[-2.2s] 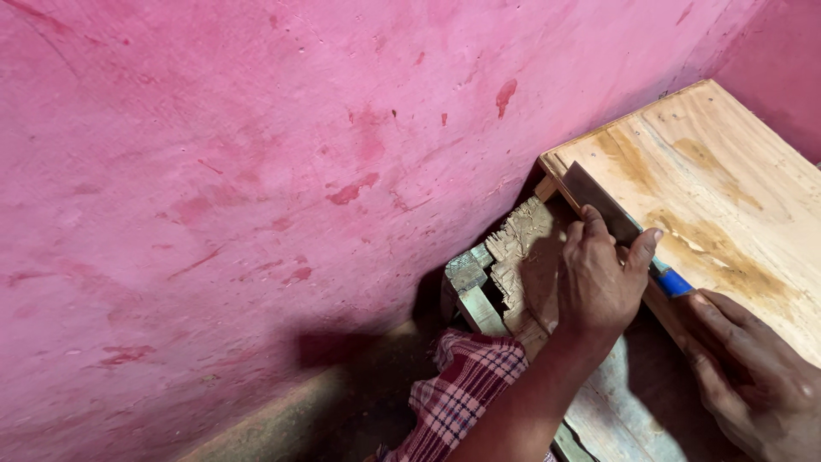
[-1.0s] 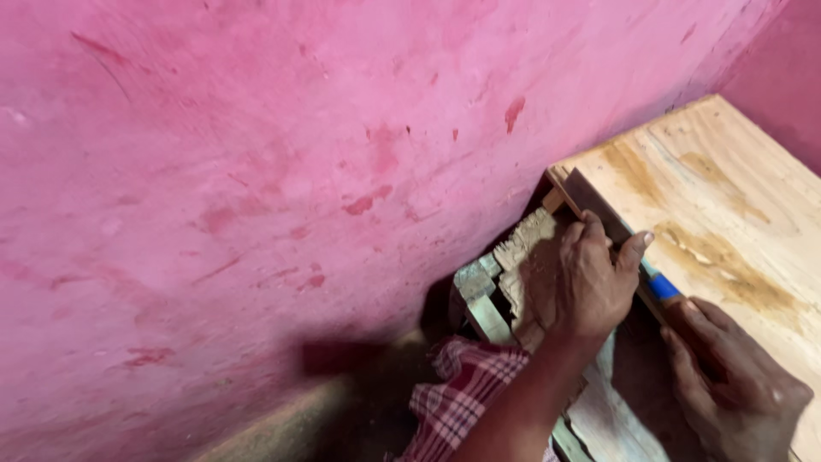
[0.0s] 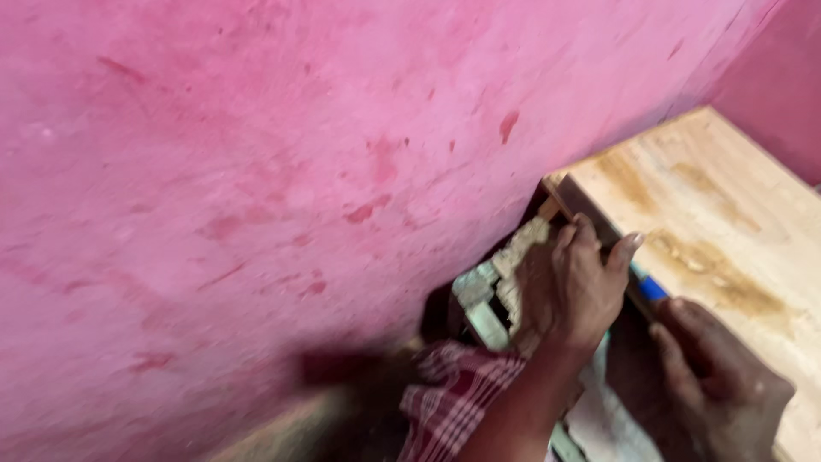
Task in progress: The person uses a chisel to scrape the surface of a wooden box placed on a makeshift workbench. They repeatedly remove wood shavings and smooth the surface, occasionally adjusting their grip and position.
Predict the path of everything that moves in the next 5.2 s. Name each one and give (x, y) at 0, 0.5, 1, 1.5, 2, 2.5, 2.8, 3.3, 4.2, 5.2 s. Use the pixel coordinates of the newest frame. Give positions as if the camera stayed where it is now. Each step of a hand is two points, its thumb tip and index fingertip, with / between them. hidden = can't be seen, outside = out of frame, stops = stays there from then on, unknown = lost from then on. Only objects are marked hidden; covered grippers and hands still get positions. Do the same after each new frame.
wide chisel with wooden handle and blue collar: (638, 272) (629, 270) (632, 275) (634, 273) (634, 281) (617, 285) (614, 280) (609, 283) (610, 276) (609, 269)
left hand: (641, 237)/(575, 216) (629, 247)/(574, 220) (634, 244)/(574, 220) (632, 249)/(573, 222) (590, 219)/(559, 230) (571, 217)/(559, 249) (576, 223)/(564, 260) (568, 223)/(572, 244) (574, 216)/(575, 221) (571, 219)/(566, 233)
right hand: (659, 329)/(677, 305) (653, 332)/(673, 305) (650, 333)/(670, 305) (653, 333)/(672, 309) (673, 353)/(694, 313) (652, 371)/(648, 318) (649, 361)/(651, 312) (641, 349)/(646, 314) (644, 344)/(652, 305) (642, 337)/(650, 301)

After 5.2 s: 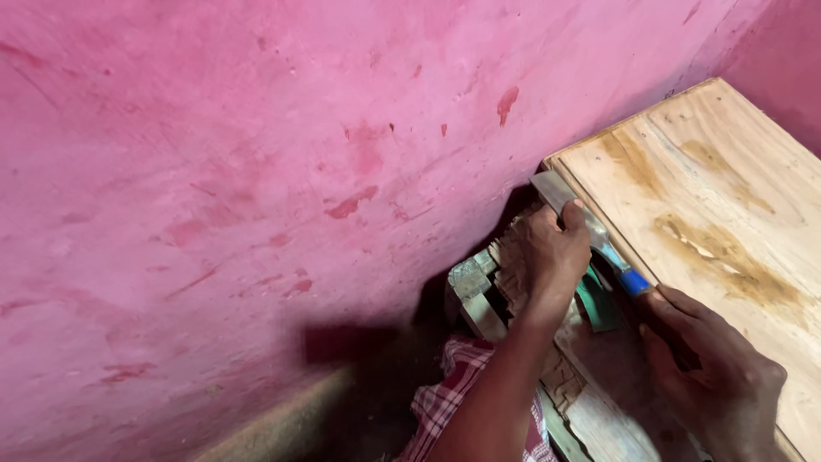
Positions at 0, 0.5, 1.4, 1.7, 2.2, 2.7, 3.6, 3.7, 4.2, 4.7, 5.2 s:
wide chisel with wooden handle and blue collar: (614, 259) (623, 267) (618, 265) (615, 260) (623, 262) (645, 257) (642, 260) (643, 263) (638, 262) stops
left hand: (574, 206)/(569, 220) (576, 208)/(577, 234) (579, 201)/(572, 221) (577, 206)/(572, 227) (583, 214)/(574, 238) (600, 198)/(615, 227) (641, 235)/(574, 203) (642, 235)/(577, 203) (636, 236)/(578, 206) (638, 237)/(580, 207) (633, 229)/(575, 200)
right hand: (649, 331)/(658, 295) (659, 338)/(670, 301) (657, 339)/(666, 295) (652, 336)/(661, 297) (658, 338)/(668, 297) (680, 345)/(698, 294) (668, 333)/(678, 288) (667, 335)/(680, 288) (661, 332)/(672, 289) (662, 338)/(671, 290) (662, 329)/(672, 288)

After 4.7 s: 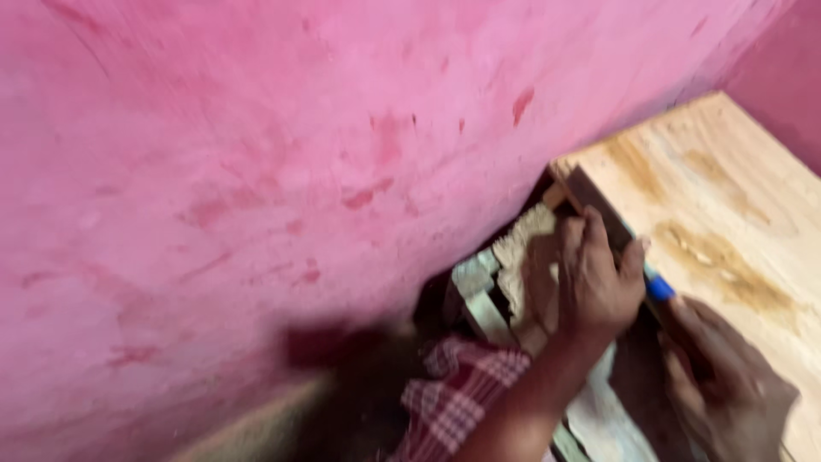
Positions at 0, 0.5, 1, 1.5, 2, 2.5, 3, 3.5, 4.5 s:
right hand: (669, 347)/(681, 299) (669, 338)/(681, 297) (664, 338)/(678, 298) (663, 334)/(674, 291) (660, 333)/(674, 292) (664, 336)/(681, 292) (659, 328)/(675, 292) stops

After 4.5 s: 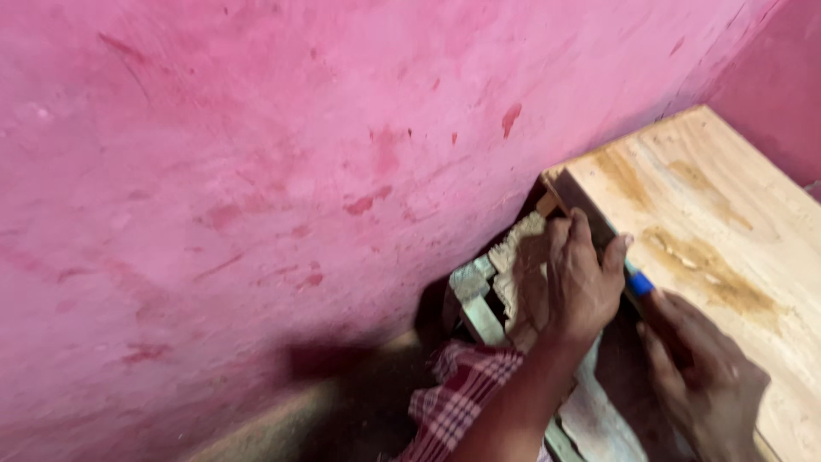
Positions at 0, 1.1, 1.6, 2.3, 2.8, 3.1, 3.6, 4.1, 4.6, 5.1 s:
wide chisel with wooden handle and blue collar: (627, 267) (606, 278) (604, 278) (619, 275) outside outside outside outside outside outside
left hand: (631, 243)/(576, 214) (566, 220)/(557, 233) (577, 225)/(562, 253) (592, 224)/(585, 251) (633, 265)/(562, 226) (698, 387)/(657, 351) (699, 450)/(691, 394) (700, 406)/(661, 356) (758, 412)/(662, 366) outside/(684, 430)
right hand: (649, 329)/(662, 297) (641, 366)/(636, 307) (638, 360)/(642, 306) (645, 354)/(661, 314) (799, 323)/outside outside outside outside outside outside

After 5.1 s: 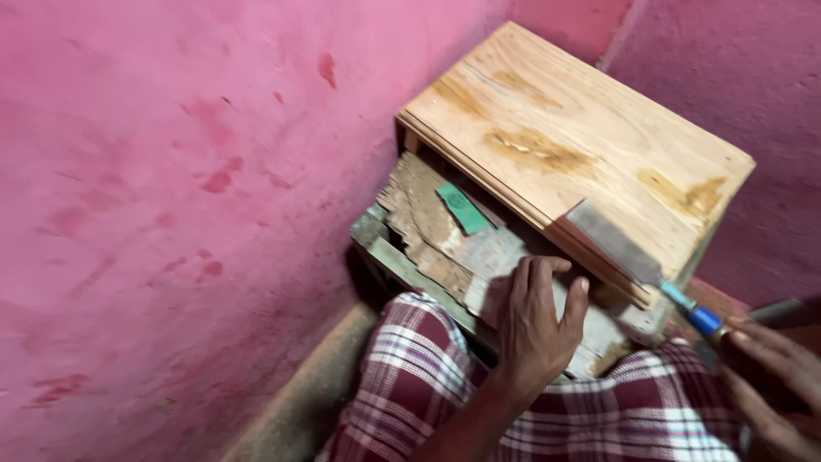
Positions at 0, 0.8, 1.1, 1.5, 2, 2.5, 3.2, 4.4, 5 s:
wide chisel with wooden handle and blue collar: (675, 295) (718, 356) (719, 351) (723, 365) (718, 366) (724, 366) (722, 362) (726, 364) (739, 367)
left hand: (581, 280)/(562, 270) (675, 359)/(649, 297) (683, 353)/(652, 295) (684, 368)/(646, 303) (690, 372)/(652, 310) (696, 374)/(658, 313) (691, 362)/(657, 305) (690, 362)/(659, 307) (708, 364)/(673, 307)
right hand: (722, 373)/(721, 362) (774, 431)/(779, 382) (775, 422)/(780, 378) (782, 430)/(789, 392) (771, 435)/(773, 394) (778, 429)/(787, 402) (779, 432)/(784, 388) outside (797, 441)/(793, 389)

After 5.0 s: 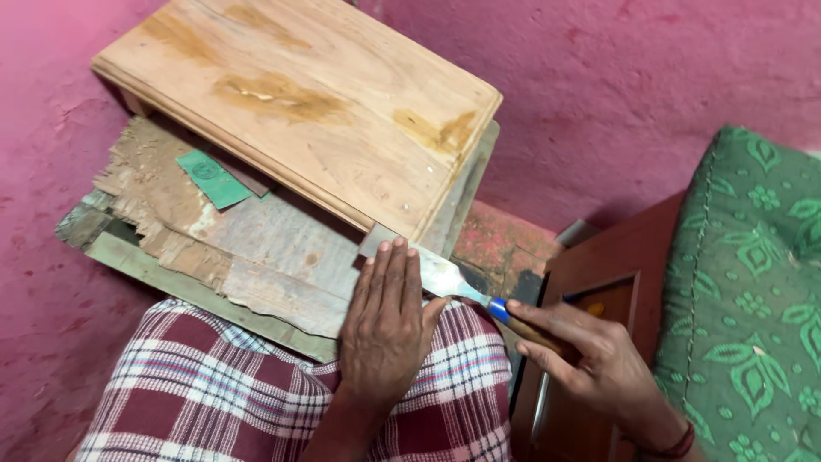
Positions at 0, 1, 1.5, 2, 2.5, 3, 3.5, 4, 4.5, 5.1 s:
wide chisel with wooden handle and blue collar: (473, 295) (474, 300) (459, 295) (493, 322) (467, 303) (477, 304) (484, 312) (482, 312) (466, 297) (467, 303)
right hand: (522, 350)/(516, 303) (514, 349)/(516, 303) (506, 348)/(499, 303) (542, 381)/(533, 333) (515, 356)/(513, 309) (528, 356)/(531, 316) (533, 360)/(535, 333) (530, 353)/(530, 328) (518, 346)/(517, 314) (515, 351)/(513, 319)

